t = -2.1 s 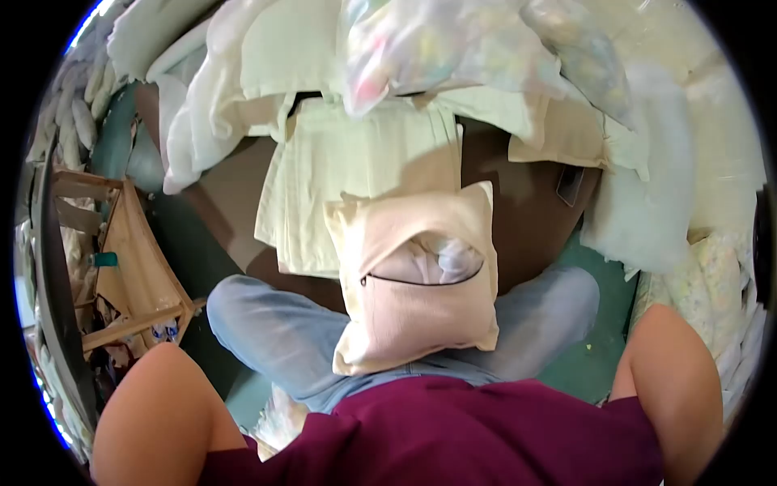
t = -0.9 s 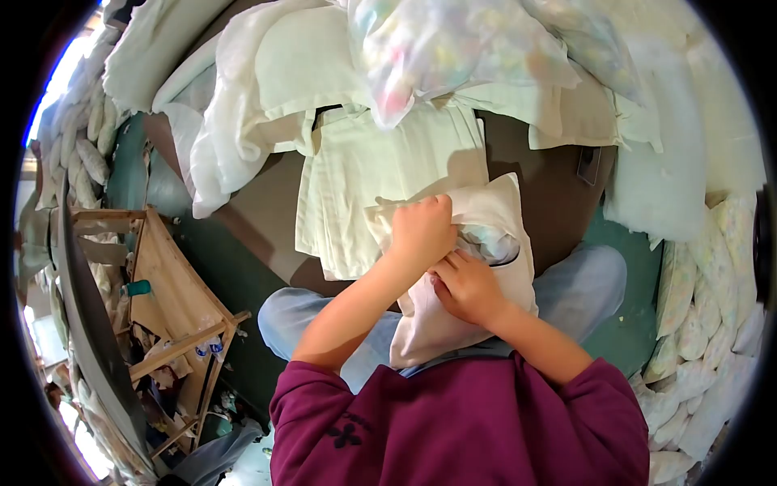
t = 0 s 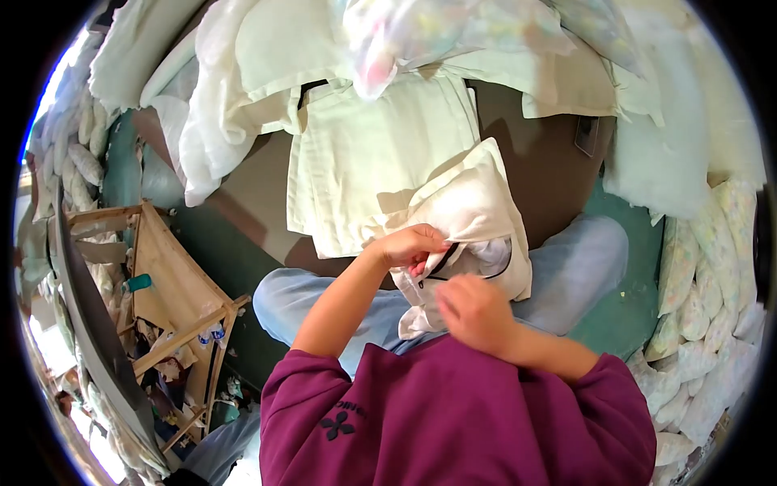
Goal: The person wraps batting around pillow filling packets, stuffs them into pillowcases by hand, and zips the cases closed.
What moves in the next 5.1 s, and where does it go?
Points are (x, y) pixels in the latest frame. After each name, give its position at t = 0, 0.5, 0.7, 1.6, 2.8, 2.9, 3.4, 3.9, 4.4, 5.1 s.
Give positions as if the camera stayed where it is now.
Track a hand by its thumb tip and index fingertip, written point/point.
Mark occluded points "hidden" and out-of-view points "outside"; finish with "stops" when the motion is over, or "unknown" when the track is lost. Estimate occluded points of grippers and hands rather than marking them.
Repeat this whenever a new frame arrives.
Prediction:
left hand: (447, 240)/(433, 258) (443, 237)/(429, 256) (449, 240)/(432, 256) (480, 229)/(468, 223) (490, 238)/(480, 247) (491, 238)/(479, 248) (489, 245)/(472, 251) (503, 227)/(500, 223) (507, 227)/(505, 225) (485, 274)/(481, 267)
right hand: (446, 301)/(445, 295) (418, 288)/(429, 284) (418, 287)/(424, 288) (500, 279)/(503, 266) (463, 277)/(468, 275) (463, 276)/(467, 274) (508, 232)/(506, 233) (508, 242)/(509, 240) (510, 233)/(505, 235) (524, 228)/(520, 222)

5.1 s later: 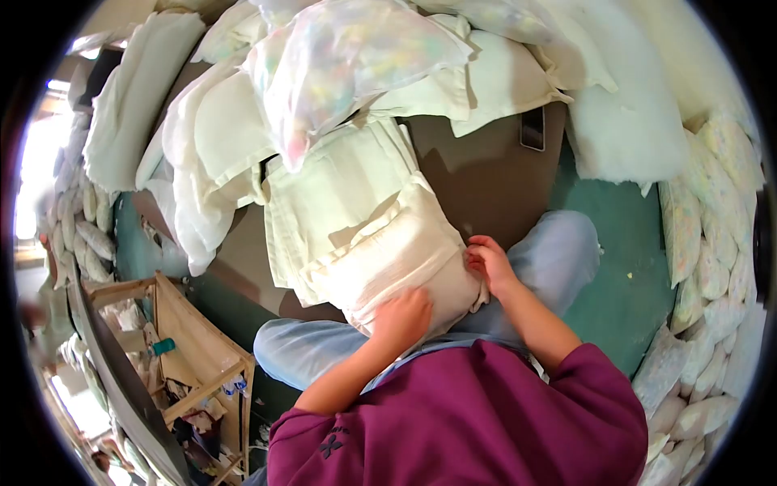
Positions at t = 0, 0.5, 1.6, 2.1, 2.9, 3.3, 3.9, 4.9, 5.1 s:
cream zippered pillow: (401, 267) (330, 252) (334, 197) (362, 242) (370, 260) (271, 251) (185, 230) stops
left hand: (426, 301)/(421, 295) (241, 323)/(254, 290) (300, 195)/(280, 188) (300, 281)/(300, 268) (327, 309)/(347, 297) (259, 314)/(264, 297) (186, 234)/(196, 215) (372, 271)/(332, 248) (372, 273)/(331, 248)
right hand: (472, 246)/(469, 241) (415, 218)/(413, 194) (342, 163)/(352, 140) (411, 276)/(420, 216) (405, 252)/(406, 238) (382, 243)/(373, 250) (377, 266)/(378, 274) (458, 182)/(454, 186) (507, 168)/(506, 174)

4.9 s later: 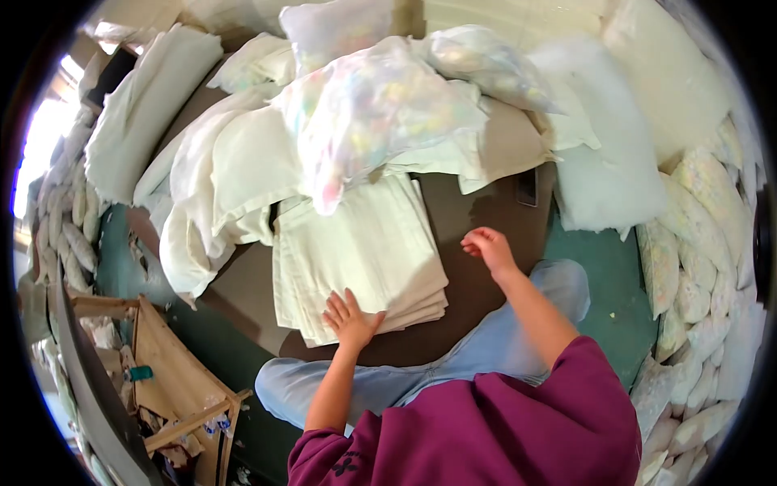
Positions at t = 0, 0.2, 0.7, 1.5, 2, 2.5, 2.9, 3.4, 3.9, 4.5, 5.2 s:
cream stuffed pillow: (567, 119) (567, 119) (567, 119) (567, 119) (567, 119) (567, 119) (567, 119) (593, 103) outside (227, 89) (241, 89)
thick white batting stack: (605, 146) (605, 146) (605, 146) (605, 146) (618, 146) (628, 143) (606, 143) stops
left hand: (383, 315)/(345, 292) (382, 316)/(343, 291) (382, 318)/(345, 291) (436, 304)/(397, 272) stops
right hand: (470, 234)/(466, 238) (511, 222)/(509, 227) (607, 254)/(602, 257) (626, 229)/(623, 234) (662, 141)/(655, 139) (682, 138)/(677, 147) (622, 166)/(623, 185) (592, 112)/(587, 113) outside (255, 106)/(258, 105) (626, 216)/(629, 225)

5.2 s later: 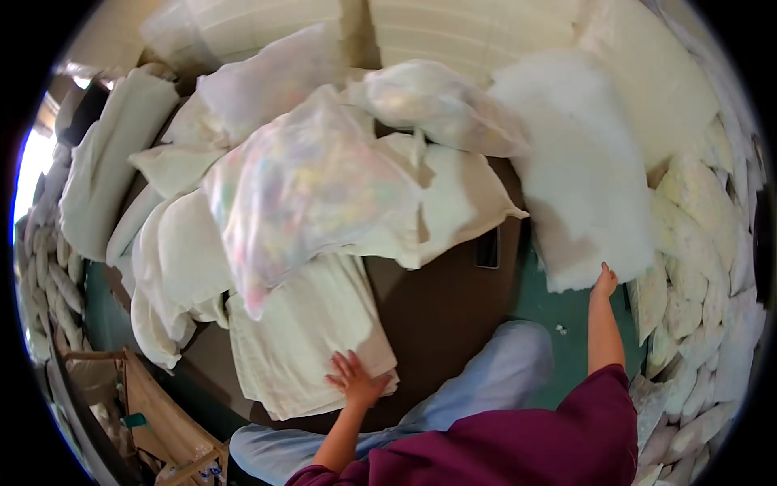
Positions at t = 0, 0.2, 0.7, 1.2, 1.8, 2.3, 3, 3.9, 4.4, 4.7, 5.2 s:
thick white batting stack: (577, 170) (577, 170) (583, 167) (622, 231) (506, 318) (518, 368) (535, 339) (538, 344) (532, 324) (535, 335) (541, 321)
thin white batting sheet: hidden hidden hidden hidden hidden hidden (680, 309) (597, 401) (609, 417) stops
left hand: (389, 380)/(346, 353) (390, 379)/(346, 352) (388, 380)/(346, 352) (392, 381)/(352, 353) (436, 367)/(439, 347) (498, 398)/(487, 361) (453, 377)/(453, 356) (446, 368)/(446, 355) (443, 370)/(444, 358) (449, 370)/(449, 356) (462, 381)/(442, 348)
right hand: (605, 261)/(608, 268) (582, 270)/(594, 278) (599, 216)/(589, 218) (689, 299)/(677, 282) (491, 384)/(480, 386) (499, 362)/(524, 327) (684, 388)/(685, 383) (627, 409)/(625, 407) (588, 325)/(578, 322) (544, 348)/(547, 336) (545, 393)/(531, 383)

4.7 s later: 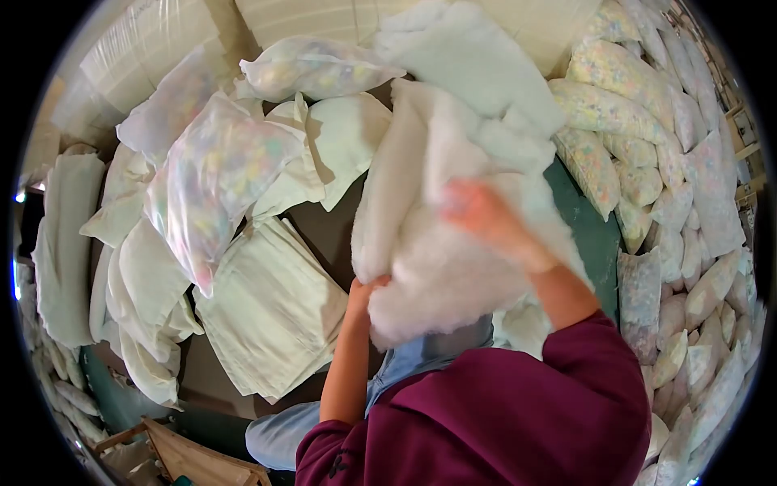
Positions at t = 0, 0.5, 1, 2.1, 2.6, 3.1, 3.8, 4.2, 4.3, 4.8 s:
thick white batting stack: (443, 207) (451, 200) (447, 185) (446, 48) (478, 76) stops
thin white batting sheet: (552, 249) (552, 249) (552, 249) (552, 249) (552, 249) (485, 141) (434, 283) (421, 318) (425, 316) (425, 304)
left hand: (386, 277)/(386, 268) (410, 289)/(380, 266) (402, 272)/(375, 243) (365, 286)/(336, 271) (365, 281)/(337, 267) (365, 278)/(336, 265) (369, 279)/(385, 272) (427, 312)/(420, 286) (428, 311)/(421, 284) (410, 297)/(410, 281)
right hand: (450, 210)/(450, 199) (474, 253)/(460, 252) (487, 165)/(487, 174) (426, 89)/(420, 77) (431, 217)/(444, 195) (519, 184)/(517, 185) (408, 408)/(392, 415) (433, 313)/(423, 304) (422, 280)/(428, 277) (455, 253)/(452, 256)

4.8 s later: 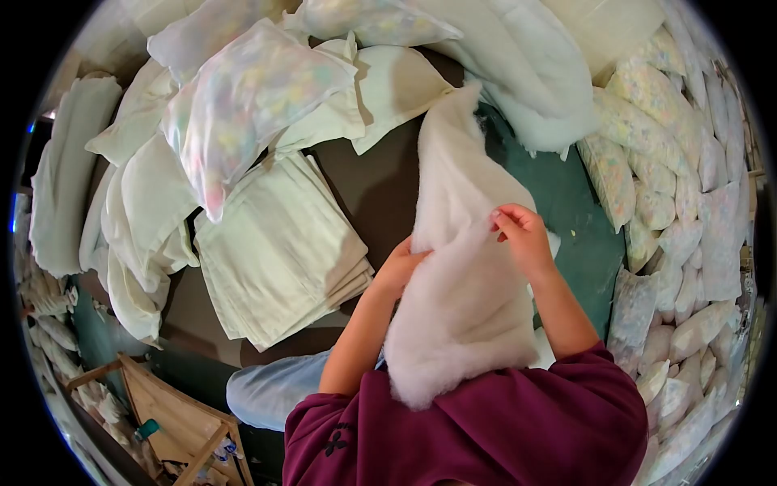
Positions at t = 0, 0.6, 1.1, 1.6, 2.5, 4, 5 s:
thin white batting sheet: (467, 255) (504, 247) (674, 269) (384, 171) (254, 305) (236, 320) (275, 313)
white batting sheet: hidden hidden (548, 262) (513, 303) stops
left hand: (440, 251)/(440, 237) (424, 241)/(420, 219) (570, 289)/(577, 267) (265, 318)/(272, 285) (173, 360)/(178, 354) (300, 383)/(281, 367) (187, 396)/(186, 385)
right hand: (497, 214)/(491, 217) (601, 301)/(607, 280) (708, 165)/(708, 159) (280, 313)/(263, 298) (423, 174)/(428, 163) (193, 314)/(184, 308) (422, 243)/(383, 199)

